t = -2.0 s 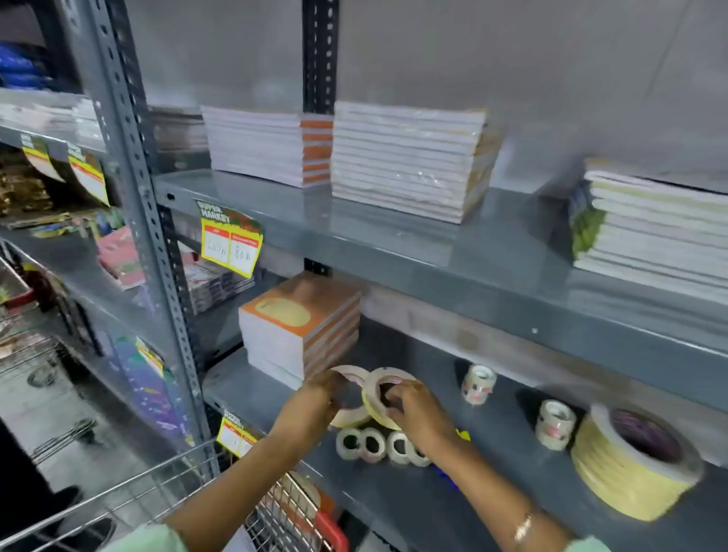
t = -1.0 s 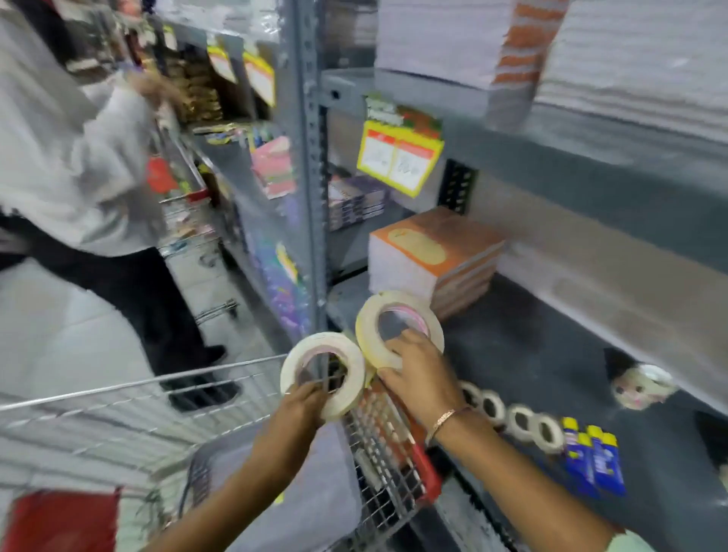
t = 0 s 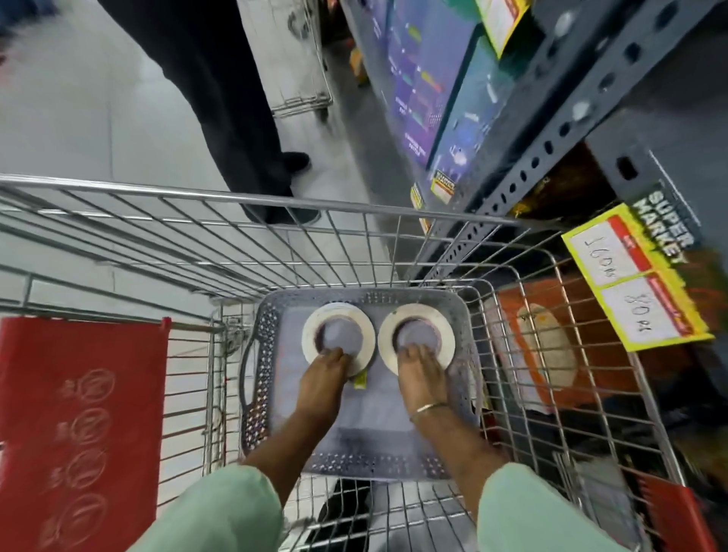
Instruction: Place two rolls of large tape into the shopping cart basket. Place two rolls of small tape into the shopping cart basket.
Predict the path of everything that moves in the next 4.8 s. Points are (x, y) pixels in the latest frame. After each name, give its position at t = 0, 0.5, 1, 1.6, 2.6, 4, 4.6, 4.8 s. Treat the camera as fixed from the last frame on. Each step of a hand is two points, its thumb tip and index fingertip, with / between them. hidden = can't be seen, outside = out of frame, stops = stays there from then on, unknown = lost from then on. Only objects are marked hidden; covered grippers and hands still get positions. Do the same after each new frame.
large masking tape roll: (338, 339) (340, 339) (353, 352) stops
small clear tape rolls: outside outside outside outside outside hidden (400, 412) (400, 412)
left hand: (345, 373)/(348, 363) (359, 365)/(351, 329) outside outside outside (400, 433)/(401, 397) (592, 402)/(558, 305) outside
right hand: (397, 418)/(405, 393) (402, 355)/(410, 331) outside outside outside (418, 410)/(418, 388) (623, 415)/(612, 365) outside

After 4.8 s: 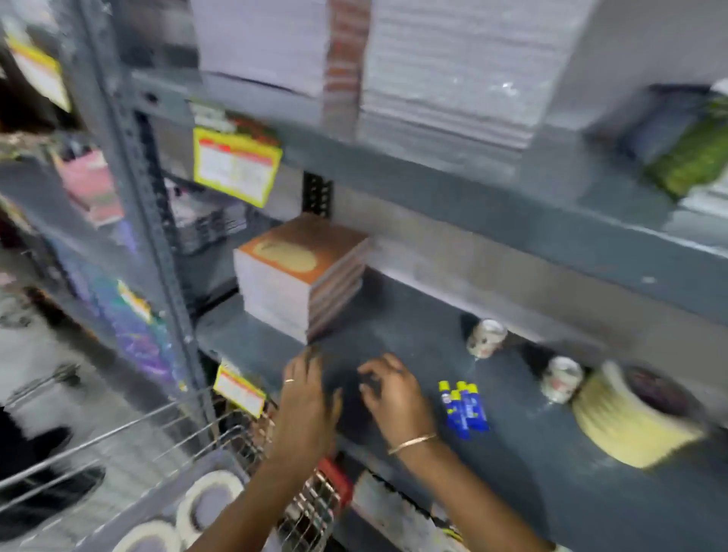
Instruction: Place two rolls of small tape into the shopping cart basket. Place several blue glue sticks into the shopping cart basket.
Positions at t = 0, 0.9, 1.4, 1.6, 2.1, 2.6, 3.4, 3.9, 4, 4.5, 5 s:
blue glue stick with yellow cap: (447, 399) (426, 385) (244, 379) (96, 490) outside hidden hidden hidden hidden hidden hidden
blue glue stick with yellow cap: (458, 414) (455, 396) (274, 383) (152, 477) outside outside stops
blue glue stick with yellow cap: (466, 405) (466, 405) (466, 405) (466, 405) (466, 405) (466, 405) (466, 405) (466, 405) (466, 405) (472, 387) (333, 355)
blue glue stick with yellow cap: (477, 407) (477, 407) (477, 407) (477, 407) (477, 407) (477, 407) (477, 407) (477, 407) (477, 407) (485, 395) (348, 338)
left hand: (337, 388)/(326, 354) (425, 383)/(412, 388) (245, 387)/(236, 404) (104, 500)/(89, 520) outside outside (348, 362)/(354, 375) (463, 389)/(461, 395) (461, 387)/(466, 399) (473, 387)/(461, 387) (335, 359)/(332, 373)
right hand: (363, 386)/(356, 373) (464, 394)/(456, 388) (275, 371)/(282, 385) (161, 460)/(161, 473) outside outside (379, 366)/(380, 369) (494, 395)/(493, 395) (490, 395)/(492, 395) (490, 391)/(501, 395) (344, 332)/(349, 348)

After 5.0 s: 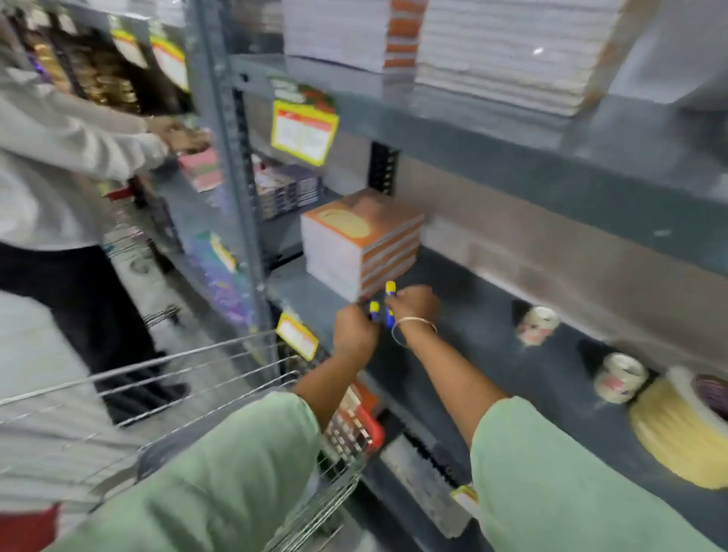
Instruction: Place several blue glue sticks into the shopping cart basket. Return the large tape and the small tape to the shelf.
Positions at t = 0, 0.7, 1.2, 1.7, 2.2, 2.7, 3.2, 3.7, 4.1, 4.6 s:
large masking tape roll: (205, 457) (205, 457) (205, 457) (210, 463) (192, 430) (256, 318) (504, 367) (523, 387) (514, 381) (510, 380)
large masking tape roll: (266, 428) (266, 428) (266, 428) (266, 433) (252, 394) (344, 297) (592, 411) (606, 445) (590, 407) (523, 369)
blue glue stick with yellow cap: (374, 315) (182, 528) (181, 537) (181, 545) stops
blue glue stick with yellow cap: (390, 303) (215, 529) (205, 542) outside stops
left hand: (376, 319)/(372, 332) (181, 525)/(174, 536) (187, 518)/(186, 517) (220, 480)/(219, 471) (197, 452)/(201, 444) (273, 344)/(279, 329) (524, 389)/(507, 370) (514, 378)/(506, 337) (480, 366)/(463, 330) (469, 365)/(462, 331)
right hand: (387, 296)/(389, 312) (210, 507)/(218, 503) (226, 486)/(227, 486) (266, 454)/(267, 447) (251, 418)/(251, 409) (349, 336)/(350, 321) (566, 430)/(569, 409) (560, 442)/(581, 417) (548, 409)/(564, 386) (488, 384)/(507, 362)

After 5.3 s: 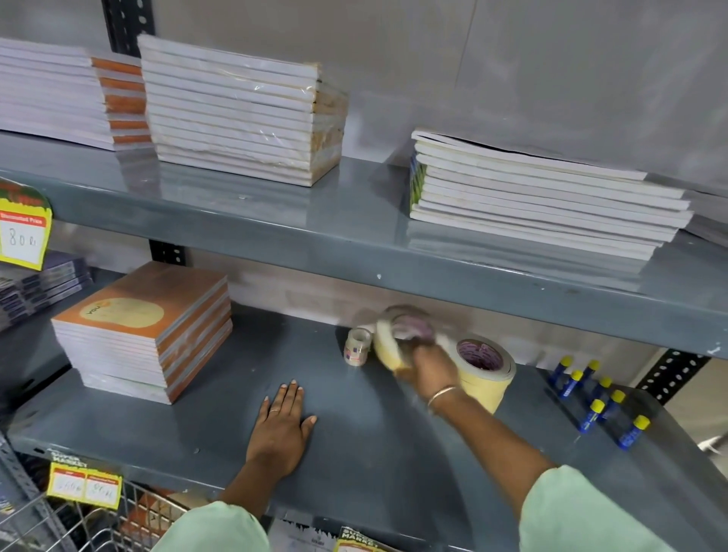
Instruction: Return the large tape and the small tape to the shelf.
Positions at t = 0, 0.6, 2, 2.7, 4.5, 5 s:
large masking tape roll: (400, 348) (477, 356) hidden hidden (478, 349) (478, 349)
large masking tape roll: (407, 335) (482, 342) hidden hidden (480, 338) (480, 338)
small clear tape rolls: hidden hidden outside hidden (334, 405) (334, 405)
small clear tape rolls: hidden hidden outside outside hidden (343, 325)
left hand: (312, 409)/(297, 378) (311, 409)/(297, 378) outside outside (306, 399)/(290, 370) (306, 399)/(291, 370)
right hand: (403, 364)/(408, 347) (459, 360)/(466, 332) outside outside unknown

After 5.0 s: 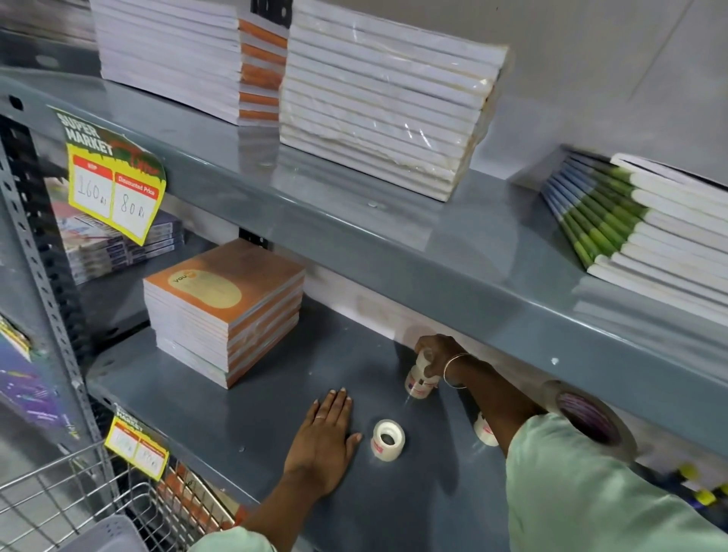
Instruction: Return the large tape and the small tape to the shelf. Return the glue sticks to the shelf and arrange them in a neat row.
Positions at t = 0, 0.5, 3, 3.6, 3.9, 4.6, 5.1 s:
left hand: (359, 424)/(349, 385) (359, 425)/(348, 386) (357, 422)/(349, 384) outside outside outside outside
right hand: (422, 360)/(418, 340) (410, 349)/(414, 328) (444, 350)/(457, 322) (55, 487)/(55, 497) outside outside outside

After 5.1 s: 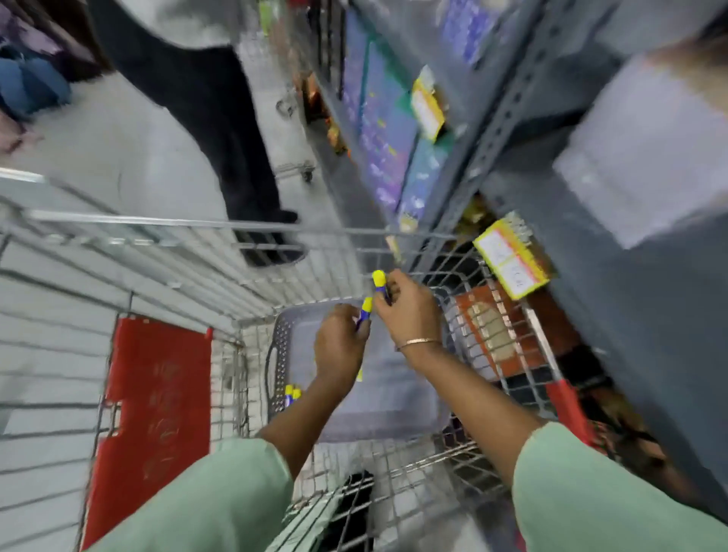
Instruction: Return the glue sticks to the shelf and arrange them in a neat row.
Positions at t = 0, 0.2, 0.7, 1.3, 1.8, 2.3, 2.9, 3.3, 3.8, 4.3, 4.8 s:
blue glue stick with yellow cap: (288, 397) (288, 397) (288, 397) (288, 397) (288, 397) (288, 397) (288, 397) (288, 397) (299, 389) (312, 380) (654, 284)
blue glue stick with yellow cap: (296, 397) (296, 397) (296, 397) (296, 397) (296, 397) (296, 397) (296, 397) (296, 397) (307, 411) (344, 360) outside
blue glue stick with yellow cap: (364, 313) (528, 270) outside hidden hidden hidden hidden hidden hidden hidden hidden
blue glue stick with yellow cap: (383, 288) (583, 241) hidden hidden hidden hidden hidden hidden hidden hidden hidden
left hand: (364, 319)/(359, 321) (510, 274)/(504, 279) outside outside outside outside (388, 324)/(395, 335) (288, 387)/(282, 392) (293, 395)/(290, 393) (318, 370)/(310, 374) (665, 301)/(697, 292)
right hand: (381, 296)/(387, 299) (557, 252)/(561, 254) unknown

